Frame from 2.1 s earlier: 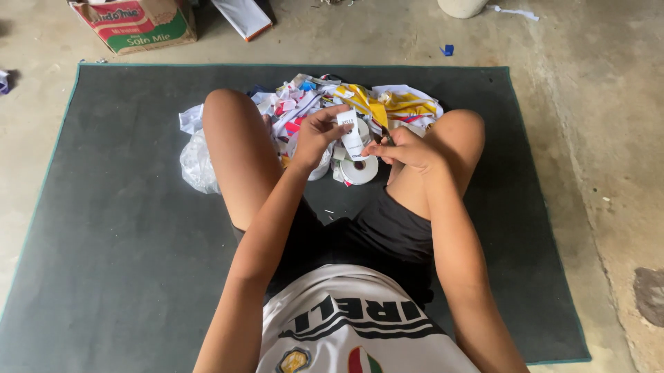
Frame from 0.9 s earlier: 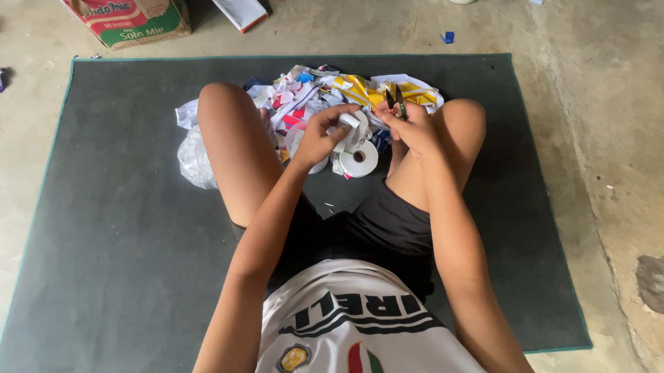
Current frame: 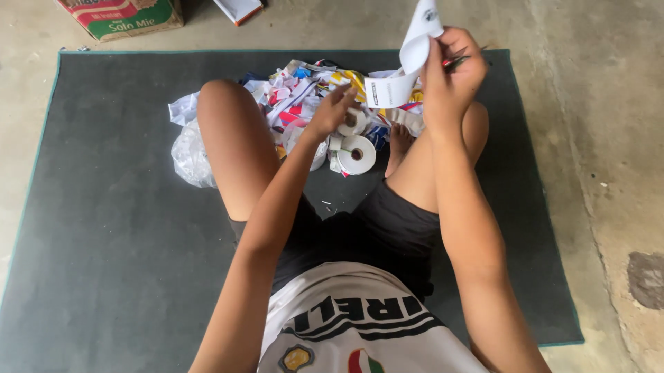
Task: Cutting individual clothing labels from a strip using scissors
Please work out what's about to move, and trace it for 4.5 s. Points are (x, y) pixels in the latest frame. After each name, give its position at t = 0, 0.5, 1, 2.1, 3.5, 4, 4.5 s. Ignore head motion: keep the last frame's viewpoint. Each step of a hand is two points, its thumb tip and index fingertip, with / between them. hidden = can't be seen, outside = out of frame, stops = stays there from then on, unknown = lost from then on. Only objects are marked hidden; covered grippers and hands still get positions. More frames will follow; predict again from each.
small thread snip scissors: (456, 60) (488, 89) (361, 113) (373, 101) (385, 99) (374, 72) (404, 60)
short white label strip: (412, 57) (426, 74) hidden (417, 87) (417, 87) (417, 87) hidden
long white printed label strip: hidden hidden (340, 170) (371, 150) (368, 108) (355, 107) (363, 96)
left hand: (355, 88)/(358, 89) (325, 121)/(331, 132) (354, 156)/(348, 146) (363, 123)/(361, 120) (364, 107)/(362, 91) (360, 105)/(343, 81) (356, 111)/(348, 113)
right hand: (433, 38)/(430, 47) (439, 62)/(441, 62) (363, 119)/(365, 118) (360, 98)/(366, 105) (378, 91)/(381, 91) (351, 81)/(362, 81) (377, 59)/(383, 57)

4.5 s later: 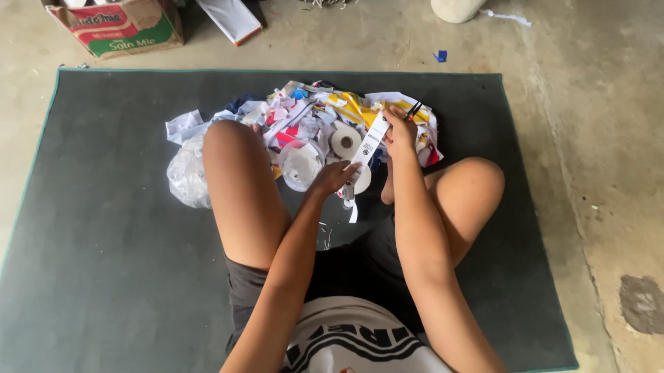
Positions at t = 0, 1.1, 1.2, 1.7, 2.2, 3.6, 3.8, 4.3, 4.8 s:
small thread snip scissors: (411, 112) (415, 109) (430, 106) (419, 87) (399, 134) (448, 79) (430, 102) (401, 125) (393, 120)
long white printed label strip: (368, 147) (368, 141) (376, 131) (372, 131) (365, 114) (391, 125) (360, 150) (358, 136) (357, 136)
left hand: (360, 165)/(352, 162) (369, 165)/(356, 173) (371, 173)/(350, 183) (372, 149)/(355, 166) (350, 59)/(351, 81) (369, 155)/(378, 124) (362, 135)/(366, 118) (361, 136)/(361, 107) (361, 138)/(358, 102)
right hand: (383, 110)/(389, 107) (385, 110)/(401, 94) (400, 102)/(413, 88) (399, 87)/(411, 80) (372, 155)/(374, 150) (425, 86)/(433, 95) (419, 112)/(422, 115) (398, 127)/(407, 141) (395, 125)/(393, 131)

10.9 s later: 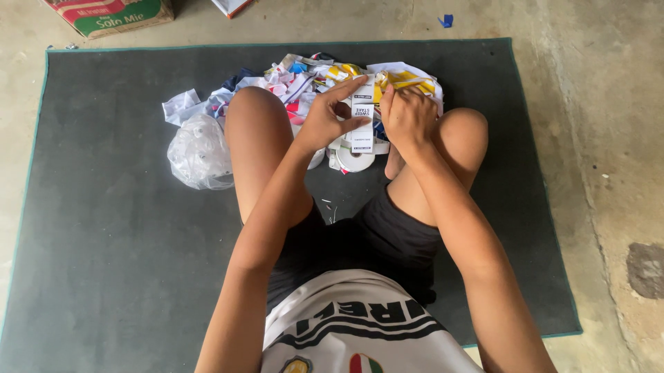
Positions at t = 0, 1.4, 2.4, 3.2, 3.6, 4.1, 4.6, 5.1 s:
small thread snip scissors: (379, 104) (403, 90) (452, 81) (426, 82) (409, 99) (386, 122) (385, 123) (404, 104)
long white printed label strip: (363, 93) (366, 92) (391, 100) (379, 118) (367, 114) (359, 118) (360, 123) (358, 125)
single white clothing label: (362, 128) (362, 131) (298, 135) hidden hidden hidden hidden hidden
left hand: (368, 121)/(366, 77) (369, 125)/(368, 78) (295, 133)/(294, 136) (386, 92)/(381, 69) (357, 103)/(368, 89) (359, 119)/(353, 93) (364, 123)/(359, 90) (363, 126)/(361, 85)
right hand: (391, 85)/(394, 105) (380, 100)/(380, 91) (426, 78)/(424, 75) (403, 90)/(395, 83) (383, 122)/(376, 116) (376, 144)/(367, 138) (377, 148)/(369, 142) (382, 113)/(398, 121)

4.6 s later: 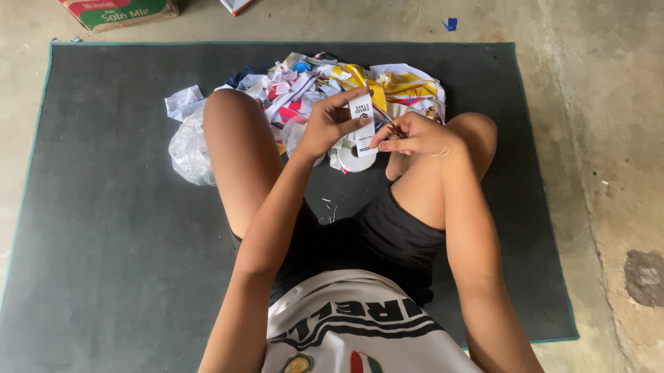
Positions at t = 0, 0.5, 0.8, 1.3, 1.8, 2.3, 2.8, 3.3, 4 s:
small thread snip scissors: (388, 122) (407, 104) (404, 104) (384, 110) stops
left hand: (366, 122)/(363, 89) (366, 124)/(365, 83) (370, 130)/(372, 83) (373, 134)/(376, 85) stops
right hand: (379, 147)/(371, 141) (385, 112)/(400, 121) (400, 104)/(416, 110) (394, 99)/(403, 112) (395, 102)/(401, 113) stops

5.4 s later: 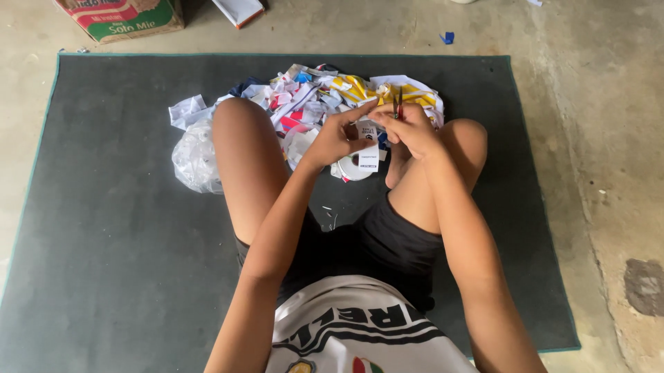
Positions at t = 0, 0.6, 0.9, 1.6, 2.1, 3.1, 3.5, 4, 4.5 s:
small thread snip scissors: (398, 106) (428, 87) (432, 91) (411, 97) (413, 97) (391, 122) (390, 127) (406, 106) (393, 112)
long white printed label strip: (368, 107) (387, 113) (392, 117) (389, 124) (384, 102) (363, 101) (361, 111) (360, 111) (371, 125)
single white clothing label: (368, 147) (321, 126) (316, 129) hidden hidden hidden hidden hidden hidden
left hand: (372, 145)/(375, 104) (322, 124)/(320, 122) (306, 131)/(306, 135) (390, 90)/(379, 73) (389, 96)/(388, 84) (366, 104)/(366, 72) (369, 113)/(367, 71) (368, 119)/(370, 78) (376, 126)/(380, 89)
right hand: (377, 116)/(373, 113) (402, 93)/(397, 98) (406, 94)/(403, 99) (388, 103)/(389, 109) (389, 105)/(390, 112) (368, 129)/(367, 132) (368, 135)/(367, 138) (390, 105)/(408, 112) (401, 111)/(405, 117)

